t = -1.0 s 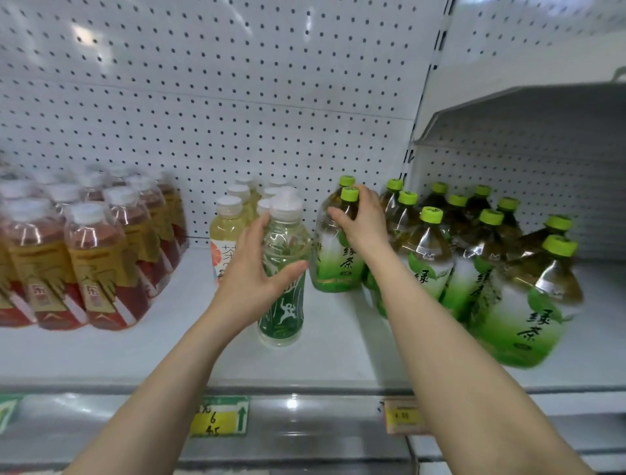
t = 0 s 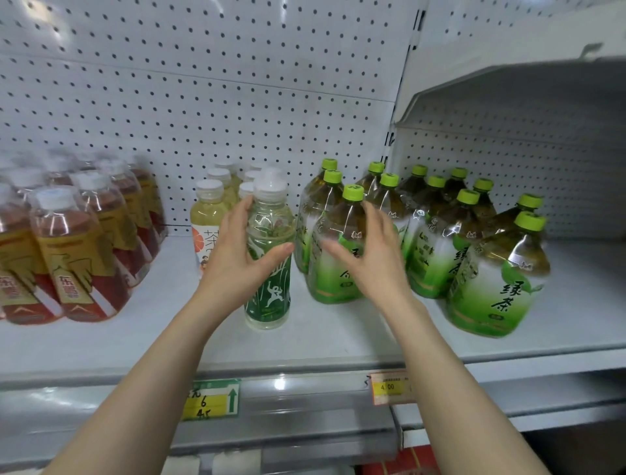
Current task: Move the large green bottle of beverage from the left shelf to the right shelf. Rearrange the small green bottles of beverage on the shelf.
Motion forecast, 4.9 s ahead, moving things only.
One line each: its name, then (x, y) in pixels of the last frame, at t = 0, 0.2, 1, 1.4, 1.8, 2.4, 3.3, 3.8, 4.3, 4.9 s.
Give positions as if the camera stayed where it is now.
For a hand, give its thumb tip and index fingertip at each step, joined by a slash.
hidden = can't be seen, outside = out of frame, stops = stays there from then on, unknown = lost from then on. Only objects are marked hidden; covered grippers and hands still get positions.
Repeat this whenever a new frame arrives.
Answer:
small green bottle with white cap: (268, 253) (268, 254) (269, 256) (244, 262) (178, 266) outside outside outside outside outside
large green tea bottle: (500, 279) (500, 279) (403, 249) (400, 246) (396, 246) hidden hidden hidden hidden hidden
left hand: (292, 243)/(253, 193) (299, 243)/(253, 193) (300, 256)/(258, 202) (263, 270)/(241, 231) (173, 277)/(141, 249) outside outside outside outside outside
right hand: (324, 237)/(370, 195) (465, 230)/(542, 215) (379, 228)/(434, 207) (367, 251)/(426, 211) (372, 227)/(420, 195) outside outside outside outside outside

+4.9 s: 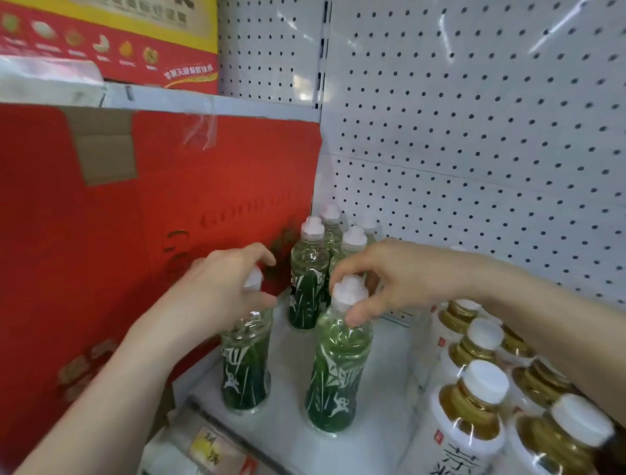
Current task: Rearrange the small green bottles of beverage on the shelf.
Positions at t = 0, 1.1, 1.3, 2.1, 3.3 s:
small green bottle with white cap: (338, 362) (336, 315) stops
small green bottle with white cap: (246, 351) (294, 305) (294, 306) (290, 332) (290, 332)
left hand: (284, 299)/(284, 263) (306, 261)/(313, 229) (304, 253)/(310, 218) (508, 455)/(490, 380) (480, 413)/(489, 352)
right hand: (341, 324)/(328, 295) (335, 278)/(338, 246) (358, 276)/(355, 242) (562, 429)/(572, 396) (536, 416)/(564, 410)

